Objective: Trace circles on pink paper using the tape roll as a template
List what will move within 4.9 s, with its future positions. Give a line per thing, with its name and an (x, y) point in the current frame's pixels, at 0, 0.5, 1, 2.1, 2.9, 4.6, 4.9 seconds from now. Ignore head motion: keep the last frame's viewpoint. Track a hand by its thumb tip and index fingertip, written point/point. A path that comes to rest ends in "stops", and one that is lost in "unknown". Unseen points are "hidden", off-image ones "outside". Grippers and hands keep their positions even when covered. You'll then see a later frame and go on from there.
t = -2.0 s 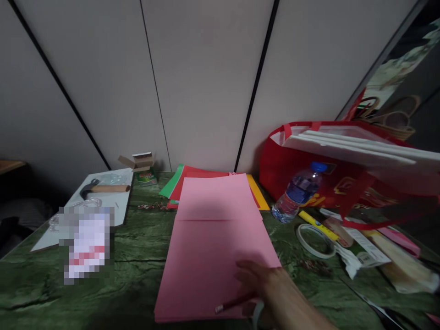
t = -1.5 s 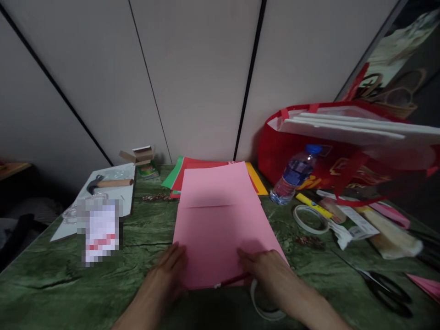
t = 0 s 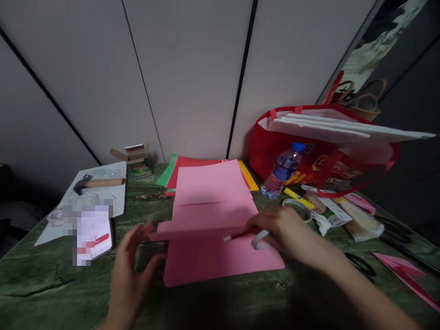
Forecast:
red pencil: (240, 234) (223, 143) (216, 198) (199, 196) (221, 207) (210, 226) (209, 225)
thin tape roll: (263, 239) (248, 156) (231, 201) (206, 221) (197, 227) (192, 221) (191, 221)
pink paper sheet: (205, 231) (203, 145) (205, 182) (206, 178) stops
left hand: (162, 249)/(144, 225) (184, 267)/(187, 244) (189, 276)/(188, 247) (188, 282)/(190, 250) (187, 288)/(190, 249) (187, 232)/(170, 209) (187, 233)/(172, 210)
right hand: (258, 229)/(247, 229) (247, 145)/(240, 142) (230, 194)/(230, 195) (204, 207)/(201, 210) (215, 206)/(208, 203) (201, 231)/(201, 223) (199, 231)/(200, 221)

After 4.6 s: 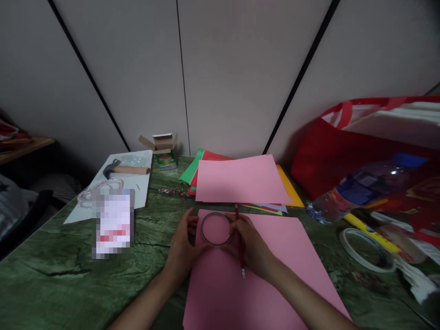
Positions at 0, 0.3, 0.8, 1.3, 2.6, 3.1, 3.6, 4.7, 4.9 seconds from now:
red pencil: (240, 241) (239, 240) (241, 239) (242, 239) (273, 216) (247, 193) (241, 192) (249, 204) (253, 210)
left hand: (210, 241)/(193, 210) (210, 242)/(195, 211) (208, 243)/(204, 230) (210, 244)/(198, 217) (215, 237)/(228, 224) (213, 239)/(227, 225) (218, 235)/(228, 225) (221, 233)/(228, 225) (221, 234)/(228, 226)
right hand: (226, 245)/(229, 236) (224, 243)/(228, 233) (225, 243)/(233, 236) (227, 243)/(234, 237) (253, 210)/(249, 209) (233, 197)/(235, 197) (228, 199)/(228, 199) (232, 207)/(230, 211) (236, 211)/(233, 216)

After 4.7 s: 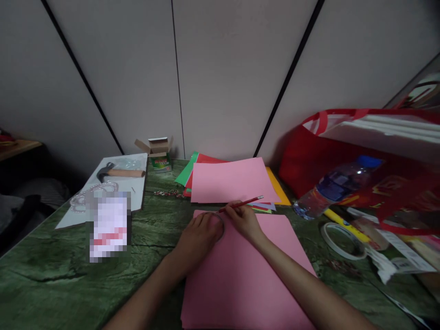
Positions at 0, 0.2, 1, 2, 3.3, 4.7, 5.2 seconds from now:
red pencil: (242, 204) (245, 209) (253, 258) (245, 270) (236, 277) (207, 190) (200, 191)
right hand: (226, 206)/(225, 211) (230, 210)/(227, 215) (233, 243)/(228, 239) (228, 261)/(220, 259) (222, 270)/(212, 263) (203, 195)/(201, 194) (198, 200)/(194, 198)

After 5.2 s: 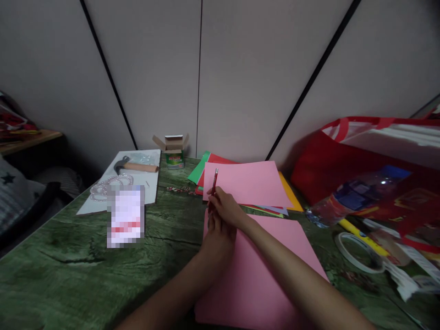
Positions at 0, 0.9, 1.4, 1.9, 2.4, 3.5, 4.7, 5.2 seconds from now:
red pencil: (213, 189) (227, 183) (209, 192) (200, 206) (252, 192) (223, 286) (335, 290) (314, 282)
thin tape roll: (222, 225) (222, 224) (222, 226) (223, 226) (224, 227) (224, 226) (224, 226) (240, 231)
pink paper sheet: (261, 266) (261, 266) (261, 266) (261, 266) (261, 266) (261, 266) (258, 266) (241, 263)
left hand: (227, 237)/(233, 221) (226, 237)/(232, 221) (227, 238)/(235, 221) (227, 236)/(234, 224) (229, 232)/(231, 226) (228, 233)/(232, 221) (225, 251)/(229, 217) (238, 254)/(244, 223)
right hand: (211, 197)/(207, 195) (220, 191)/(219, 191) (207, 199)/(205, 201) (199, 212)/(200, 211) (240, 196)/(239, 199) (222, 265)/(210, 254) (311, 282)/(322, 289) (295, 278)/(302, 283)

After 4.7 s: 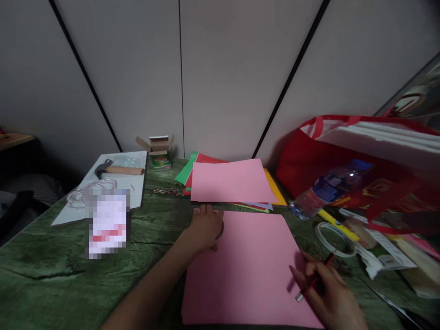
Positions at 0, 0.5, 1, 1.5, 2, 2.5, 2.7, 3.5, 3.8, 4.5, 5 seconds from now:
red pencil: (315, 278) (296, 272) (300, 260) (259, 205) (257, 207) (256, 207) (256, 207) (230, 190) (227, 188) (259, 205) (275, 222)
thin tape roll: (212, 226) (227, 230) (228, 226) stops
pink paper sheet: (246, 263) (229, 262) stops
left hand: (213, 252)/(217, 217) (226, 253)/(231, 222) (238, 243)/(234, 224) (235, 247)/(233, 232) (234, 239)/(233, 221) (232, 235)/(234, 221) (233, 235)/(234, 221) (233, 236)/(235, 228) (232, 237)/(235, 229) (227, 232)/(235, 230) (226, 231)/(232, 233)
right hand: (294, 273)/(304, 278) (279, 271)/(286, 275) (285, 258)/(287, 256) (244, 199)/(240, 200) (244, 203)/(239, 203) (242, 203)/(238, 203) (241, 204)/(238, 203) (222, 196)/(222, 196) (220, 196)/(221, 197) (250, 206)/(251, 211) (262, 217)/(256, 223)

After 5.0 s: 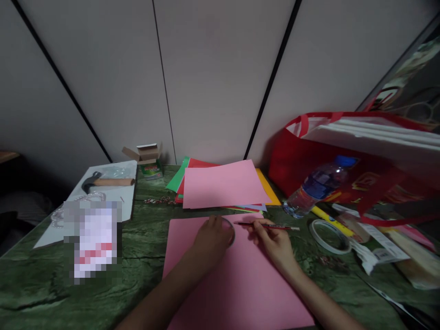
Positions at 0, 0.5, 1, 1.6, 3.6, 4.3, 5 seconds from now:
red pencil: (268, 226) (271, 245) (260, 292) (266, 281) (201, 211) (188, 216) (215, 191)
left hand: (220, 238)/(227, 240) (223, 238)/(227, 240) (223, 238)/(227, 237) (225, 239)/(228, 237) (222, 244)/(228, 230) (228, 243)/(230, 231) (222, 249)/(228, 230)
right hand: (254, 222)/(250, 228) (255, 236)/(252, 245) (241, 276)/(236, 275) (247, 269)/(243, 268) (204, 219)/(201, 219) (193, 223)/(191, 226) (216, 198)/(212, 197)

